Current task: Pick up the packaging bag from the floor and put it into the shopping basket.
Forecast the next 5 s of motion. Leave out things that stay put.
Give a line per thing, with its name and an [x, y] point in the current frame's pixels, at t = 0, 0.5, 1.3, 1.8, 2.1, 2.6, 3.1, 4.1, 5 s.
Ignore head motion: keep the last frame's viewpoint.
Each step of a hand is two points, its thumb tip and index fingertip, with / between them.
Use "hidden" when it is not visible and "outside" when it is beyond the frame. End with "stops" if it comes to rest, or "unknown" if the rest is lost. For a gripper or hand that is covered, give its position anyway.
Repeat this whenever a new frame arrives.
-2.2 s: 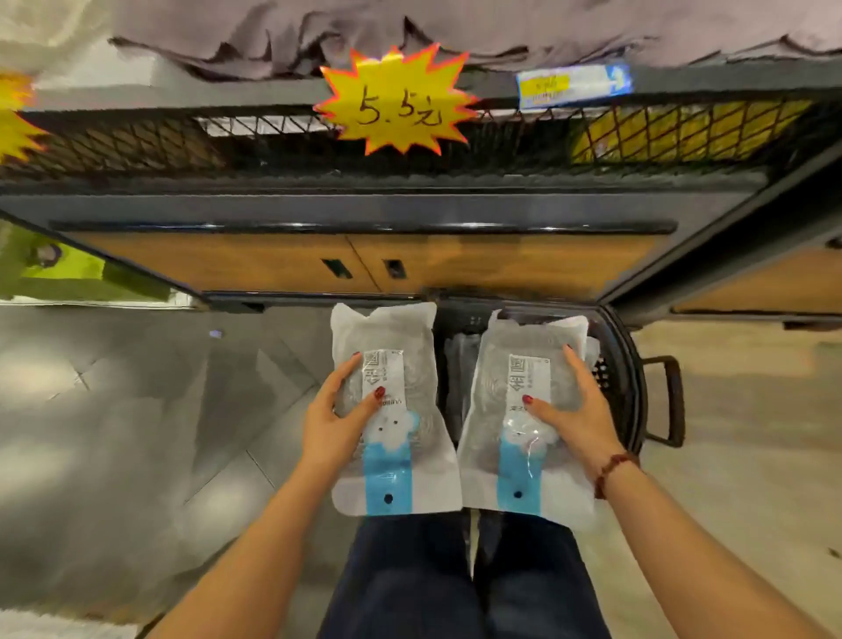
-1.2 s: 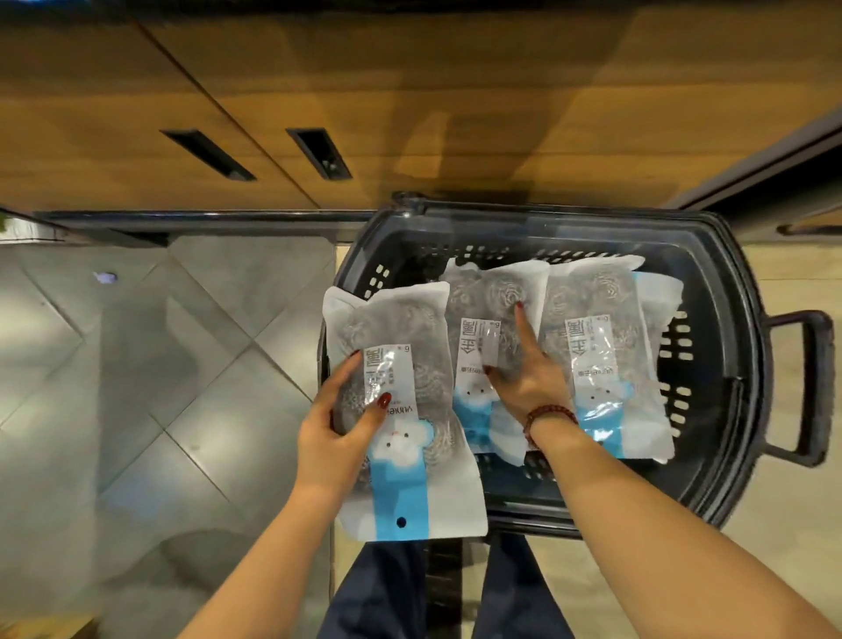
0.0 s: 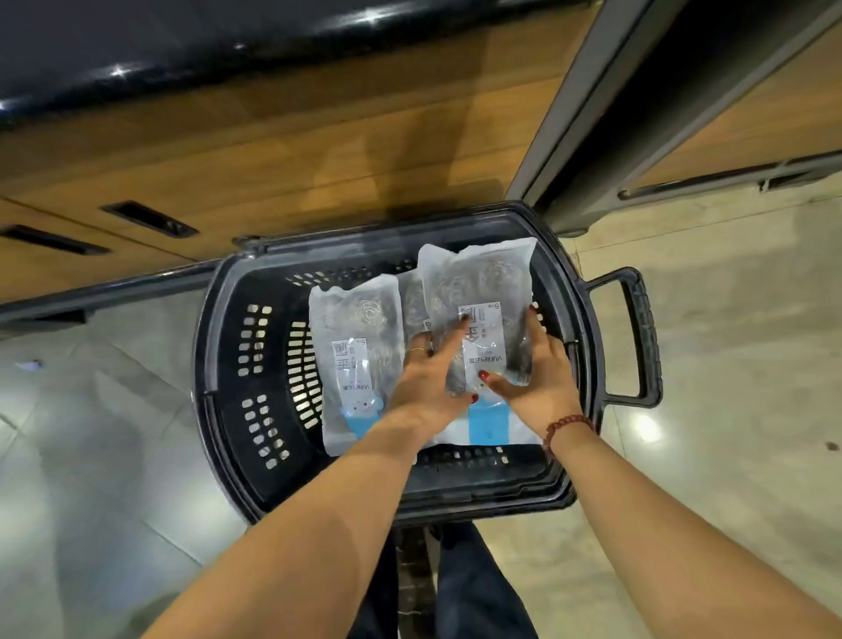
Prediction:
white and blue bag of steel scourers: [480, 340] [484, 362] stops
left hand: [477, 395]/[469, 312] [505, 491]/[502, 343] unknown
right hand: [477, 377]/[527, 307] [707, 511]/[749, 432] unknown

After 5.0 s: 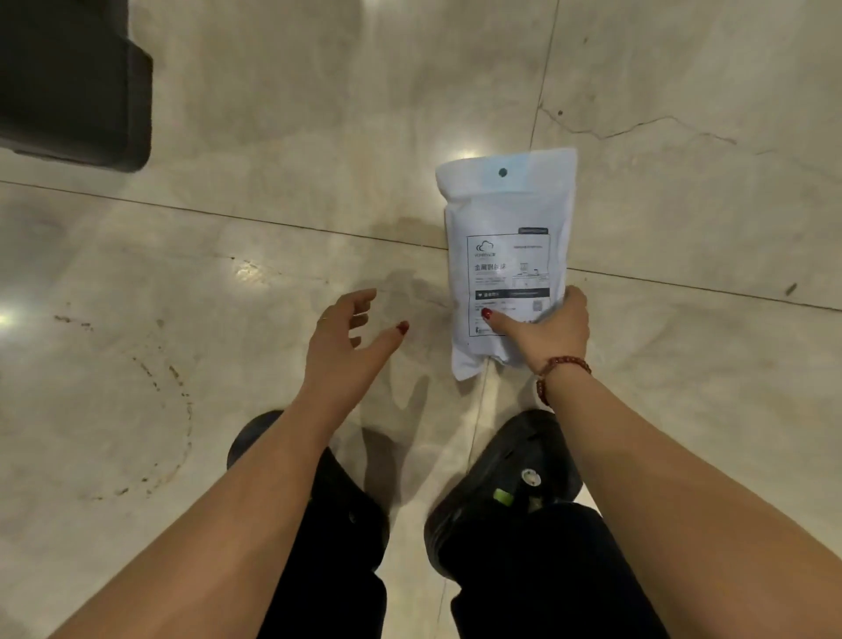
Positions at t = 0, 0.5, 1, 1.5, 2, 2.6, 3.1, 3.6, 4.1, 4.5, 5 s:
white and blue bag of steel scourers: [507, 261] [524, 266] hidden hidden hidden hidden hidden hidden hidden outside outside
left hand: [404, 322]/[377, 288] [265, 319]/[253, 286] unknown
right hand: [478, 311]/[538, 301] [466, 350]/[488, 304] unknown

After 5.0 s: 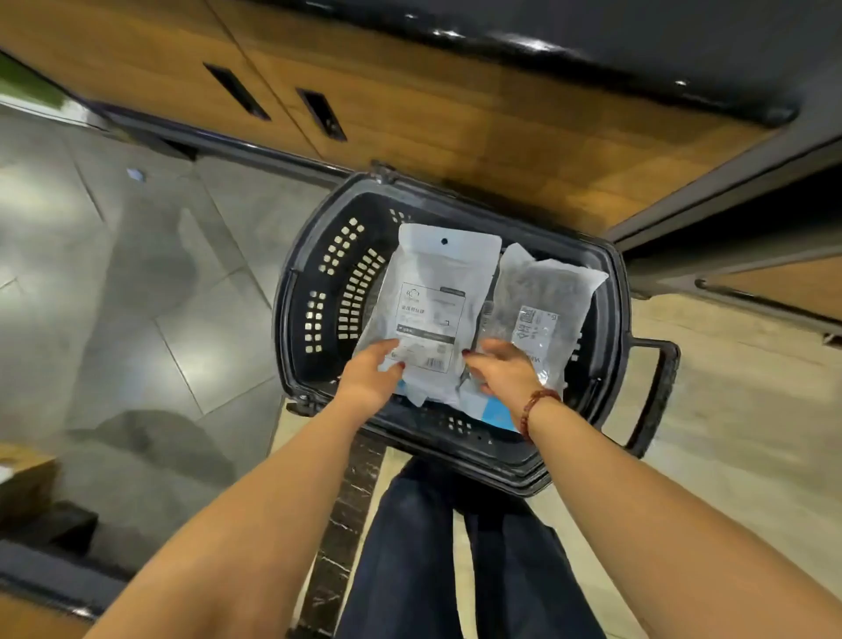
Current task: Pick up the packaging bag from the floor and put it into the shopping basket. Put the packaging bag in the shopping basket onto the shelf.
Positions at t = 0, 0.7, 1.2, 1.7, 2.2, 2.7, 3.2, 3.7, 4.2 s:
left hand: [401, 364]/[396, 341] [369, 268]/[387, 249] [389, 239]/[439, 215] [459, 219]/[511, 217] [454, 235]/[520, 214] [470, 271]/[546, 256] [536, 459]/[766, 489] outside outside
right hand: [462, 355]/[469, 347] [434, 351]/[444, 344] [407, 419]/[446, 413] [399, 405]/[439, 443] [419, 425]/[446, 477] [423, 494]/[451, 555] outside outside outside

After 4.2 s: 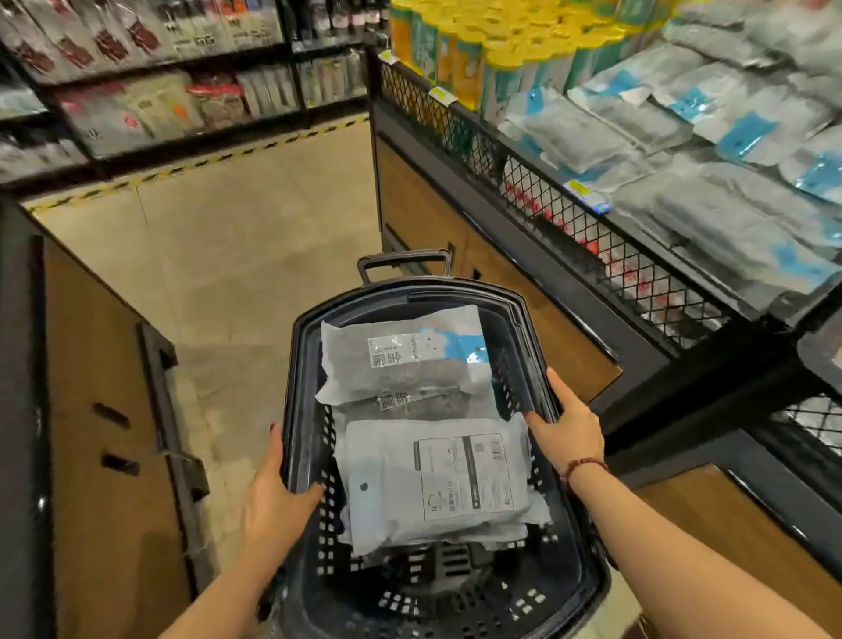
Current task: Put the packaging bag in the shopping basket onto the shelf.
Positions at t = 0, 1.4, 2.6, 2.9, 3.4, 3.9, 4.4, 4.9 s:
white and blue bag of steel scourers: [404, 356] [404, 356] [404, 356] [416, 307] [413, 321] [413, 307] [409, 200] [437, 111]
white and blue bag of steel scourers: [441, 478] [441, 478] [441, 478] [448, 348] [449, 358] [440, 345] [452, 254] [493, 171]
left hand: [318, 479]/[263, 422] [365, 368]/[360, 371] [403, 305]/[386, 305] [413, 299]/[397, 292] [407, 327]/[401, 313] [413, 310]/[409, 298] [404, 202]/[409, 190] [427, 102]/[436, 84]
right hand: [527, 409]/[551, 367] [467, 315]/[472, 295] [460, 338]/[475, 341] [444, 341]/[464, 362] [442, 353]/[452, 364] [436, 339]/[451, 347] [453, 252]/[472, 252] [500, 156]/[552, 161]

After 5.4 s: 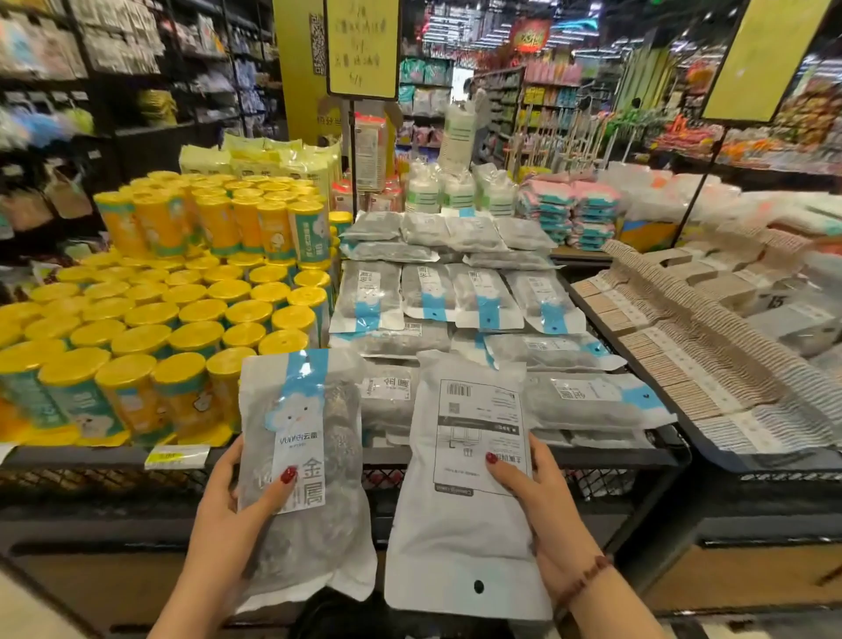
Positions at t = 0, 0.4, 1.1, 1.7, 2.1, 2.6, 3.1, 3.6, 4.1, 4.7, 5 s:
white and blue bag of steel scourers: [303, 477] [301, 455] [298, 428] [291, 424] [300, 414] [306, 428] [331, 415] [407, 350] [436, 339] [434, 332] [432, 334]
white and blue bag of steel scourers: [471, 482] [426, 379] [373, 271] [364, 344] stops
left hand: [289, 475]/[252, 428] [318, 432]/[262, 404] [325, 397]/[271, 389] [304, 395]/[262, 385] [316, 387]/[270, 377] [321, 405]/[274, 397] [345, 394]/[302, 385] [412, 344]/[387, 335] [393, 362]/[367, 347] [383, 368]/[363, 355] [386, 369]/[364, 354]
right hand: [483, 466]/[498, 430] [446, 358]/[451, 336] [401, 288]/[400, 260] [410, 345]/[386, 321] [383, 333]/[419, 336] [389, 326]/[392, 299] [368, 342]/[390, 310] [433, 370]/[430, 328] [448, 353]/[460, 326] [429, 365]/[430, 332] [430, 368]/[429, 339]

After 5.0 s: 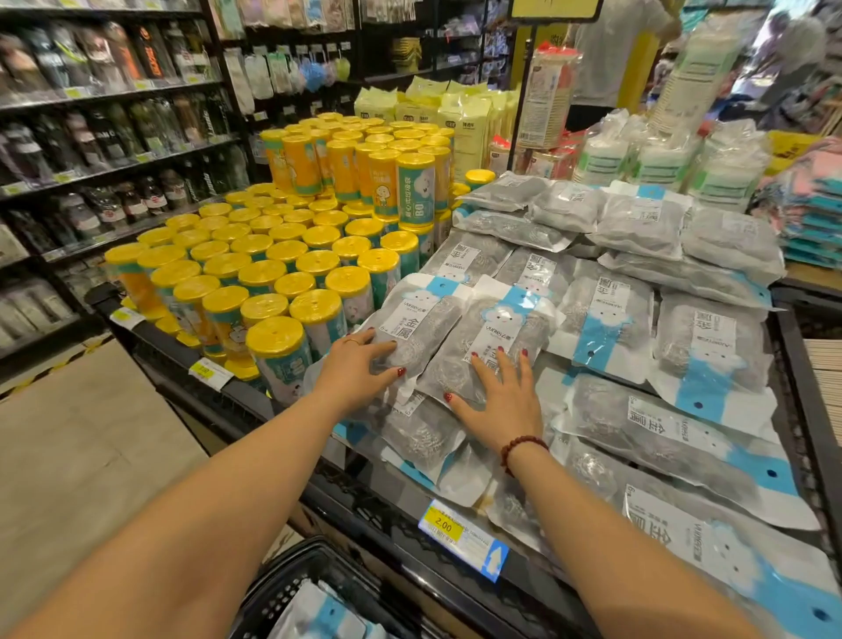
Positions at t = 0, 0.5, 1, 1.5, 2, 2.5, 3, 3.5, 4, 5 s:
white and blue bag of steel scourers: hidden outside outside outside outside outside outside outside [517, 601] [588, 374]
white and blue bag of steel scourers: [408, 329] [420, 313] stops
white and blue bag of steel scourers: hidden outside outside outside outside outside outside [98, 638] [308, 542] [428, 441]
left hand: [400, 368]/[392, 341] [283, 466]/[290, 435] outside/[224, 616] outside outside outside outside/[137, 582] outside/[97, 512] [304, 537]/[268, 434] [420, 436]/[370, 376]
right hand: [450, 389]/[476, 352] [341, 502]/[370, 466] outside outside outside outside outside outside outside/[619, 572] [582, 389]/[638, 365]

